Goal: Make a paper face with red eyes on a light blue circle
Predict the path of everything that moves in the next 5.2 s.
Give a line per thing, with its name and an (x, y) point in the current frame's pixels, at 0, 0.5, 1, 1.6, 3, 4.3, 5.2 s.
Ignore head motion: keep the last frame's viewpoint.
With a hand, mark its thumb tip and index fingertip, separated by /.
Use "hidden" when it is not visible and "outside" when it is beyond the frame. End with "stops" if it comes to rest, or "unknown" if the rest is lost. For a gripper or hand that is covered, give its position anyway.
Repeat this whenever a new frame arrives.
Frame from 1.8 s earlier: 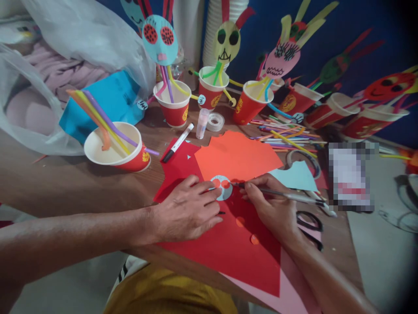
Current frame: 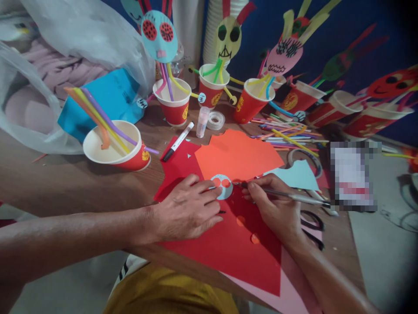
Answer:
gel pen with black grip: (285, 194) (279, 194) (280, 194) (285, 194) (274, 205) (264, 219) (251, 215)
right hand: (250, 184)/(251, 187) (248, 185)/(248, 188) (248, 184)/(249, 188) (253, 184)/(254, 186) (254, 194)/(248, 189) (248, 200)/(236, 199) (241, 200)/(227, 199)

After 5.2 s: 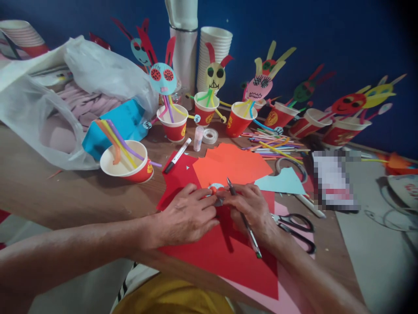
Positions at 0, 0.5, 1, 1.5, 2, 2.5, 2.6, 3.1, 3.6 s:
gel pen with black grip: (244, 218) (240, 217) (239, 218) (238, 218) (238, 217) (238, 218) (238, 218) (240, 219) (253, 217)
left hand: (218, 219)/(216, 214) (219, 219)/(216, 213) (219, 221)/(214, 215) (215, 219)/(208, 217) (214, 217)/(211, 214) (215, 217)/(213, 212) (215, 217)/(213, 212) (215, 218)/(214, 210) (214, 219)/(213, 213)
right hand: (235, 205)/(222, 204) (233, 204)/(220, 201) (228, 205)/(218, 199) (228, 205)/(217, 199) (228, 205)/(217, 199) (228, 205)/(218, 201) (228, 205)/(219, 202) (233, 205)/(218, 201) (242, 203)/(230, 201)

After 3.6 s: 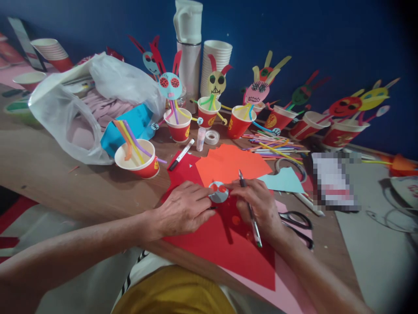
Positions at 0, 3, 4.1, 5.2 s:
gel pen with black grip: (250, 209) (277, 199) (267, 189) (259, 195)
black pen cap: hidden (251, 263) (218, 183) (225, 192)
left hand: (214, 210)/(213, 206) (253, 249)/(250, 262) (217, 185)/(224, 185) (223, 195)/(231, 188)
right hand: (241, 198)/(229, 195) (257, 185)/(253, 172) (262, 188)/(256, 190) (253, 191)/(248, 194)

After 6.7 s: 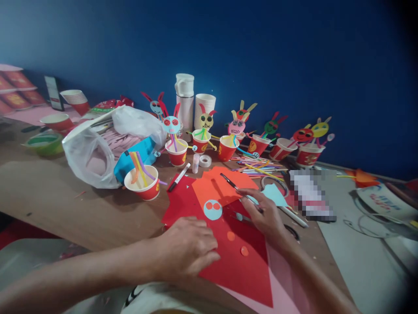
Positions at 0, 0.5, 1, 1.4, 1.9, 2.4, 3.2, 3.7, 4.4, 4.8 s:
gel pen with black grip: (242, 193) (236, 191) (232, 189) stops
small light blue paper circle: (239, 216) (239, 216) (239, 216) (237, 214) (230, 214) (219, 222) (221, 216) (241, 217) (241, 231) (241, 231)
left hand: (217, 259)/(207, 264) (217, 231)/(214, 234) (217, 230)/(202, 235) (216, 231)/(200, 236) (217, 219)/(220, 216) (214, 221)/(215, 227) (213, 221)/(214, 226) (222, 262)/(205, 260) stops
right hand: (244, 199)/(239, 192) (236, 204)/(233, 192) (239, 219)/(241, 216) (242, 213)/(242, 217) (233, 209)/(233, 216) (221, 221)/(220, 225) (225, 215)/(225, 221) (247, 213)/(249, 222) (248, 223)/(247, 227) (247, 213)/(247, 221)

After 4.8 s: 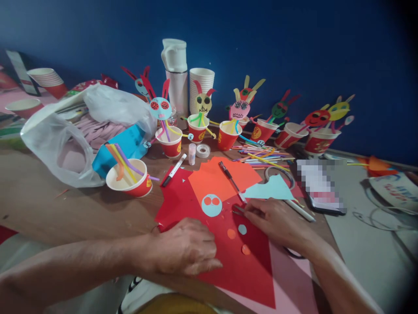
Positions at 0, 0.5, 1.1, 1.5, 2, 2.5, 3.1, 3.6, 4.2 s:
gel pen with black grip: (233, 183) (233, 183) (233, 183) (233, 183) (232, 181) (241, 175) (239, 233) (239, 232) (244, 238)
black pen cap: (223, 167) (223, 167) (223, 167) (223, 167) (222, 166) (226, 158) (212, 247) (215, 240) (213, 240)
left hand: (218, 266)/(203, 264) (213, 260)/(213, 237) (217, 257)/(214, 233) (216, 255)/(215, 233) (218, 256)/(215, 233) (217, 252)/(214, 234) (220, 268)/(214, 234) (217, 246)/(212, 236) (211, 242)/(210, 234)
right hand: (250, 210)/(248, 218) (247, 197)/(245, 203) (246, 196)/(244, 200) (247, 194)/(245, 199) (239, 192)/(241, 193) (248, 187)/(247, 186) (250, 224)/(256, 228) (241, 232)/(243, 234) (220, 243)/(215, 241)

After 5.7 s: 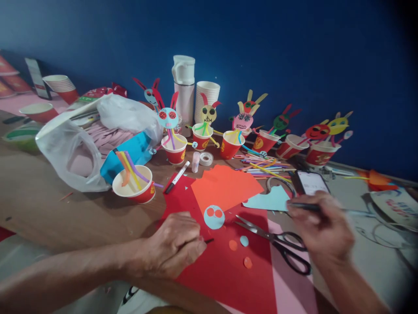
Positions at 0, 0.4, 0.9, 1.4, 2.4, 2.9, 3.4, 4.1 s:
gel pen with black grip: (327, 210) (287, 213) (285, 213) (297, 231) (290, 230) (288, 229) (263, 222) (240, 241)
black pen cap: (208, 241) (218, 256) (201, 241) (195, 238) (198, 233) (197, 233) (198, 236) hidden
black-handled scissors: (274, 239) (274, 239) (274, 239) (274, 238) (285, 230) (284, 231) (289, 237) (289, 237)
left hand: (207, 248)/(193, 264) (212, 261)/(218, 260) (195, 238)/(203, 241) (192, 236)/(201, 238) (194, 231)/(203, 234) (195, 230)/(203, 233) (195, 233)/(205, 236) (196, 234)/(204, 237)
right hand: (298, 205)/(277, 213) (272, 204)/(261, 197) (274, 201)/(261, 193) (269, 219)/(267, 213) (277, 225)/(274, 216) (275, 224)/(275, 215) (254, 211)/(234, 205) (223, 234)/(216, 217)

